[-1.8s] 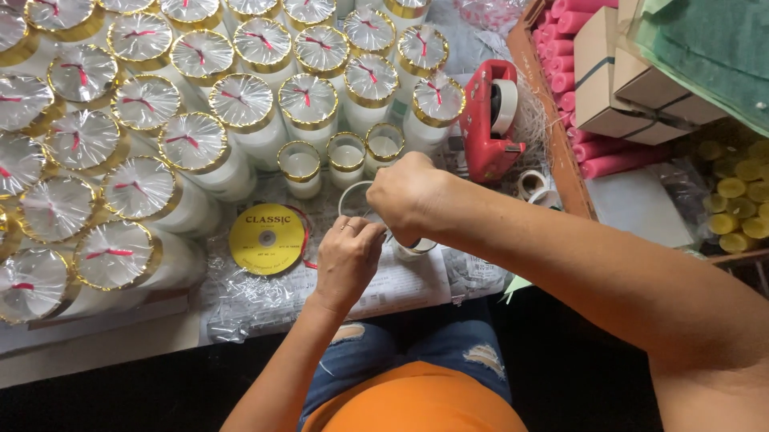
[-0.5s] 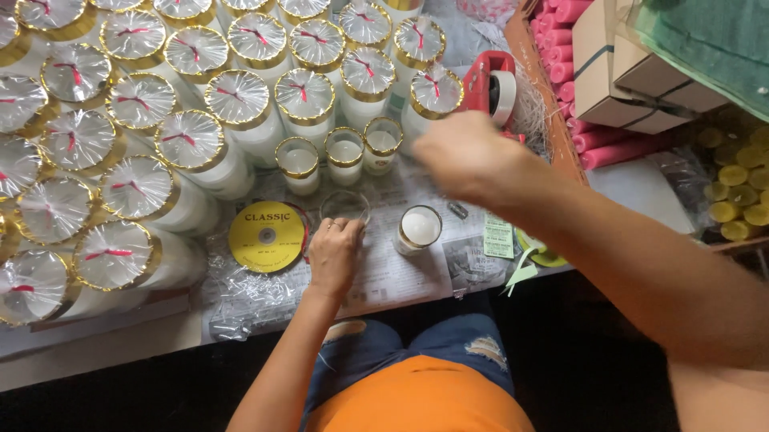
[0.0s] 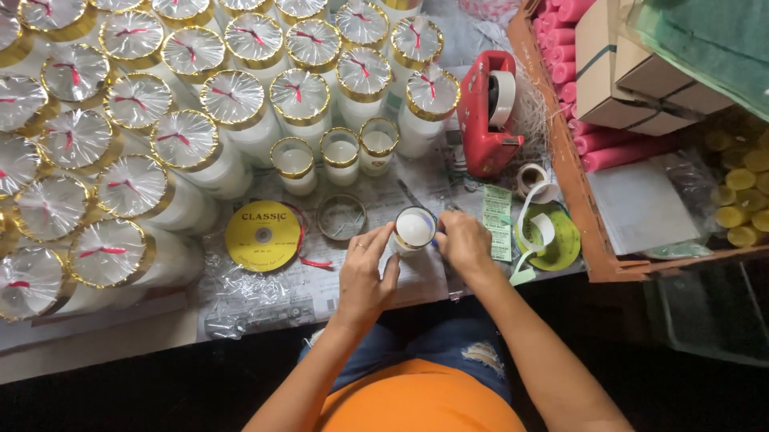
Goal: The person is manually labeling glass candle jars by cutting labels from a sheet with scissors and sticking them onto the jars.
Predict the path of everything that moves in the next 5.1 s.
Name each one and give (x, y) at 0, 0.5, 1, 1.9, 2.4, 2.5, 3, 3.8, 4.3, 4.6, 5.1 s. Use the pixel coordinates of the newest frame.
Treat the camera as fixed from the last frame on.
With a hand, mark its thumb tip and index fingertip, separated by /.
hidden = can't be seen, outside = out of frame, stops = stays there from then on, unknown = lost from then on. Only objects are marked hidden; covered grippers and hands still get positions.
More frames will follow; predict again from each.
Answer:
small glass candle jar with gold rim: (413, 230) (417, 227) (408, 207) stops
left hand: (393, 256)/(392, 222) (414, 252)/(404, 205) (410, 252)/(367, 199) (381, 263)/(362, 223) (388, 228)/(379, 199) (420, 218)/(409, 191) (448, 212)/(441, 218) (392, 227)/(387, 222) (392, 224)/(387, 221) (392, 216)/(388, 211) (392, 215)/(389, 212)
right hand: (437, 235)/(442, 233) (420, 261)/(424, 220) (517, 127)/(520, 131) (499, 173)/(502, 171) (468, 191)/(467, 196) (465, 193)/(465, 201) (492, 184)/(475, 187) (435, 223)/(434, 222) (432, 221)/(432, 220) (421, 218)/(428, 211) (420, 217)/(428, 210)

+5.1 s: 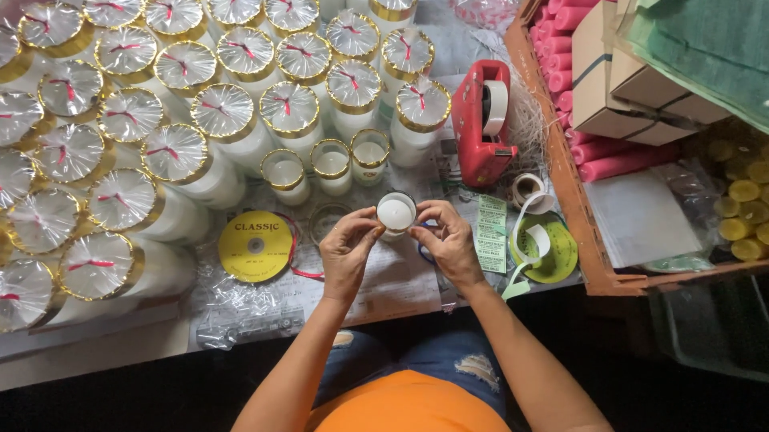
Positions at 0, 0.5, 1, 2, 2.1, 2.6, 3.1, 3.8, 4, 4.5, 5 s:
left hand: (382, 226)/(378, 223) (380, 225)/(375, 222) (368, 219)/(366, 218) (387, 228)/(386, 229) (389, 231)/(389, 213) (410, 247)/(358, 182) (365, 269)/(317, 219) (410, 239)/(369, 184) (365, 244)/(349, 205) (391, 262)/(387, 264) (375, 259)/(371, 257)
right hand: (410, 228)/(419, 220) (419, 218)/(420, 214) (425, 217)/(421, 214) (401, 227)/(406, 229) (413, 229)/(407, 222) (501, 131)/(506, 142) (512, 169)/(513, 173) (435, 217)/(429, 236) (423, 225)/(426, 243) (448, 215)/(436, 225) (412, 251)/(411, 250)

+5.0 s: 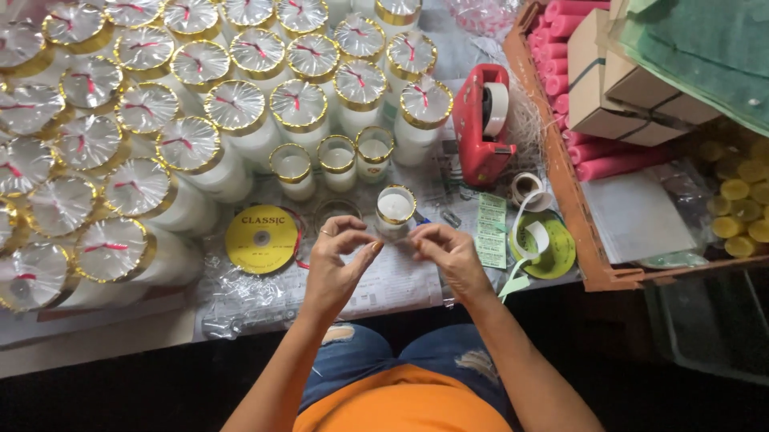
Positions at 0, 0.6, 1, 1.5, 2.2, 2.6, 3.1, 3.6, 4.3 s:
left hand: (380, 244)/(376, 244) (377, 217)/(372, 213) (381, 214)/(378, 211) (370, 220)/(366, 219) (390, 217)/(386, 222) (387, 239)/(369, 179) (398, 245)/(352, 184) (352, 262)/(303, 212) (389, 238)/(360, 168)
right hand: (415, 240)/(414, 240) (410, 226)/(411, 224) (412, 218)/(420, 209) (432, 212)/(428, 216) (403, 219)/(405, 223) (475, 213)/(472, 202) (506, 181)/(500, 185) (502, 131)/(503, 132) (456, 192)/(449, 207)

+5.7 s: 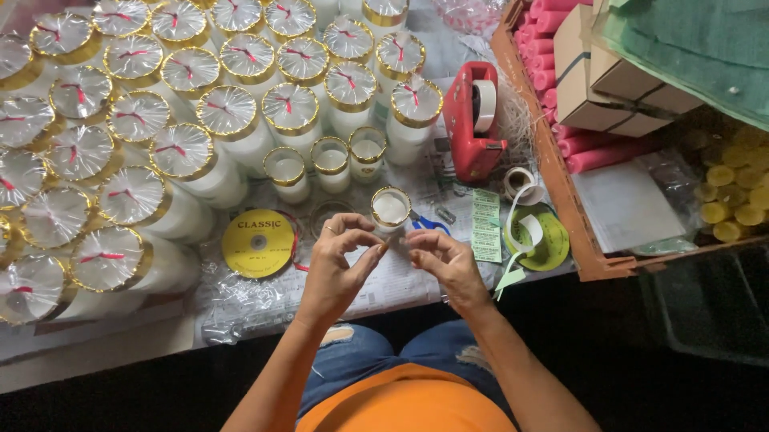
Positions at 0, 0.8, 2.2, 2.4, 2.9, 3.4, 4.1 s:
left hand: (384, 247)/(383, 248) (373, 220)/(369, 218) (386, 217)/(389, 222) (384, 218)/(382, 227) (382, 218)/(376, 224) (366, 254)/(358, 200) (369, 288)/(373, 264)
right hand: (412, 252)/(410, 239) (407, 227)/(409, 226) (397, 218)/(393, 218) (394, 221)/(398, 224) (396, 226)/(397, 230) (406, 263)/(414, 231) (413, 261)/(428, 225)

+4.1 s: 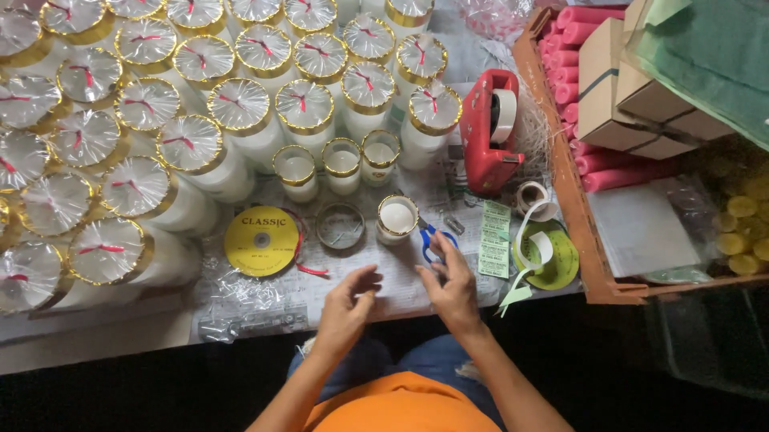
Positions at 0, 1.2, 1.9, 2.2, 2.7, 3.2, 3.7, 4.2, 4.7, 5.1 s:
small glass candle jar with gold rim: (395, 220) (414, 177) (412, 177) (412, 176) (410, 170) stops
left hand: (372, 293)/(378, 269) (385, 304)/(394, 293) (387, 313)/(396, 304) (391, 311)/(401, 301) (377, 298)/(385, 285) (401, 306)/(411, 296) (399, 307)/(409, 296) (401, 309)/(409, 293) (386, 289)/(389, 276) (360, 281)/(362, 267)
right hand: (419, 269)/(437, 234) (402, 199)/(433, 150) (419, 252)/(425, 235) (396, 190)/(438, 154) (440, 228)/(463, 195) (524, 274)/(523, 260) (492, 272)/(492, 259) (431, 303)/(428, 289) (438, 280)/(431, 270) (428, 275)/(421, 264)

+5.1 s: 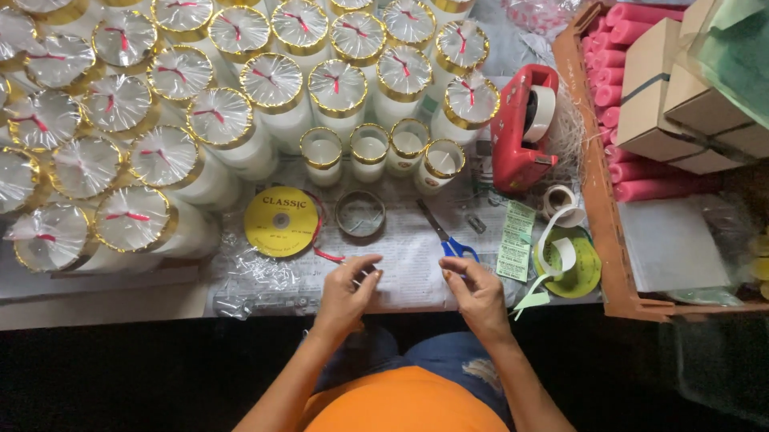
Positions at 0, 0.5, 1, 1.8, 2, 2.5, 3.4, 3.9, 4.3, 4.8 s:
small plain glass candle jar: hidden hidden outside (524, 63) (456, 210) (423, 231) stops
blue-handled scissors: (447, 240) (447, 240) (447, 240) (447, 240) (447, 240) (450, 245) (466, 251) (458, 242) (459, 241) (477, 246)
left hand: (378, 272)/(381, 258) (419, 251)/(428, 234) (433, 250)/(437, 239) (414, 237)/(419, 218) (384, 239)/(400, 222) (363, 235)/(366, 215) (422, 212)/(422, 207) (438, 214)/(432, 220) (438, 215)/(431, 216) (413, 275)/(408, 272)
right hand: (448, 273)/(441, 261) (540, 118)/(530, 113) outside (560, 89)/(563, 77) (474, 225)/(477, 218) (463, 261)/(465, 247) (475, 283)/(486, 244) (461, 266)/(467, 230) (469, 264)/(469, 236) (477, 260)/(484, 238)

